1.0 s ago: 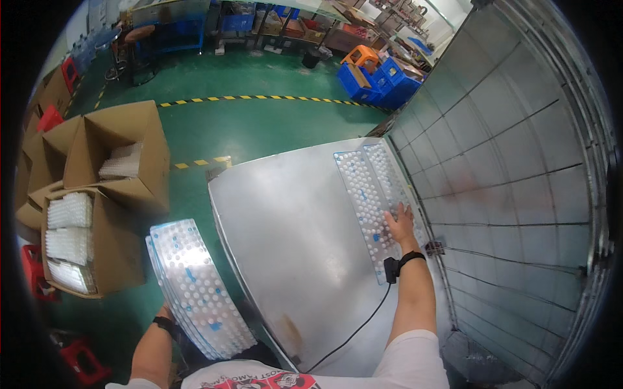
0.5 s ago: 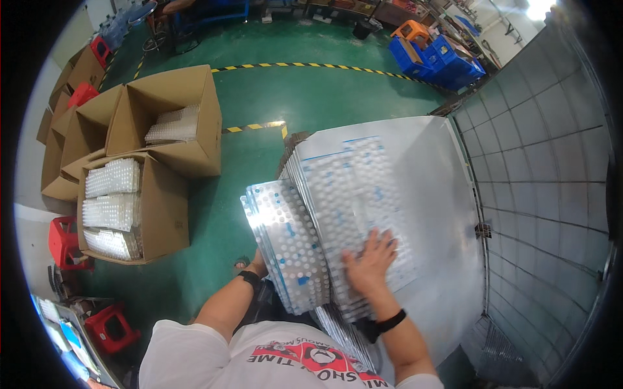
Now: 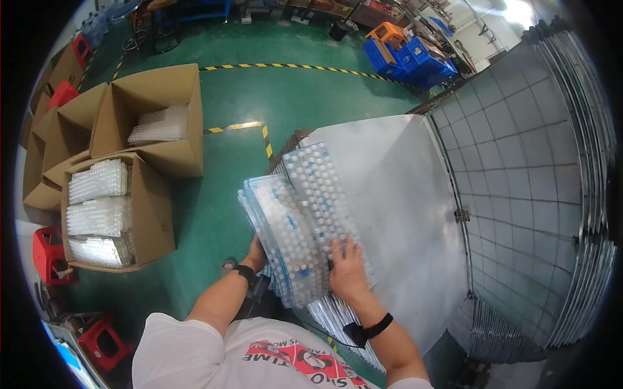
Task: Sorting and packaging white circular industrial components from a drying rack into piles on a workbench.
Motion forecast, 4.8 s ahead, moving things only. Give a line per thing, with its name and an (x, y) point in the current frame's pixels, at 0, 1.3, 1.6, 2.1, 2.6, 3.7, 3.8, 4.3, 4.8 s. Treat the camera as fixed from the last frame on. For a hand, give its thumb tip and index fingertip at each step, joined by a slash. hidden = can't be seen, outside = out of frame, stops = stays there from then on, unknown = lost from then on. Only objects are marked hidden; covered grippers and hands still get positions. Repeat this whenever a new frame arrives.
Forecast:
stack of clear sheets with white discs: (282, 241) (410, 316) (439, 360) (430, 310) (400, 298) (405, 308) (406, 308) (405, 306) (405, 297)
left hand: (258, 228)/(274, 229) (408, 320)/(416, 302) outside/(471, 364) (431, 298)/(433, 271) (393, 275)/(405, 251) (406, 294)/(424, 272) (409, 298)/(426, 276) (397, 292)/(420, 257) (404, 292)/(415, 269)
right hand: (326, 271)/(336, 243) (407, 332)/(393, 309) (413, 361)/(407, 340) (432, 313)/(436, 323) (411, 334)/(405, 318) (407, 335)/(408, 327) (395, 326)/(406, 328) (400, 328)/(409, 323) (403, 313)/(408, 312)

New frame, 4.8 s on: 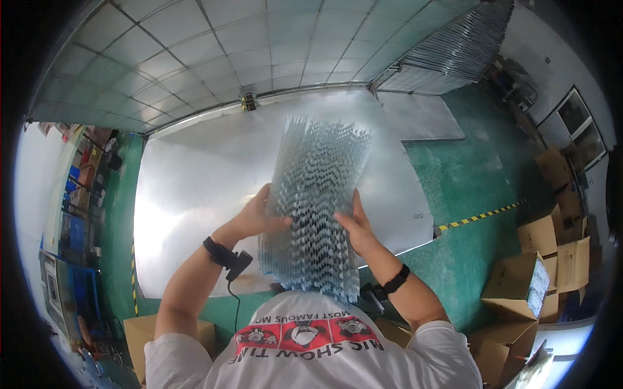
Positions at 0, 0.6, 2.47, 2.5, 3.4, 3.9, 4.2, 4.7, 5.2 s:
stack of clear sheets with white discs: (313, 206) (325, 205) (326, 206) (326, 207) (328, 205) (338, 206) (334, 203) (326, 205) (322, 208)
left hand: (290, 222)/(281, 187) (309, 213)/(292, 176) (312, 218)/(276, 176) (308, 219)/(273, 177) (317, 225)/(285, 180) (323, 223)/(290, 178) (322, 221)/(289, 177) (268, 205)/(279, 197) (271, 203)/(296, 206)
right hand: (336, 211)/(351, 191) (356, 221)/(366, 190) (357, 217)/(374, 196) (358, 217)/(374, 196) (364, 301)/(389, 242) (357, 286)/(382, 252) (368, 292)/(383, 246) (378, 223)/(368, 201) (360, 225)/(363, 207)

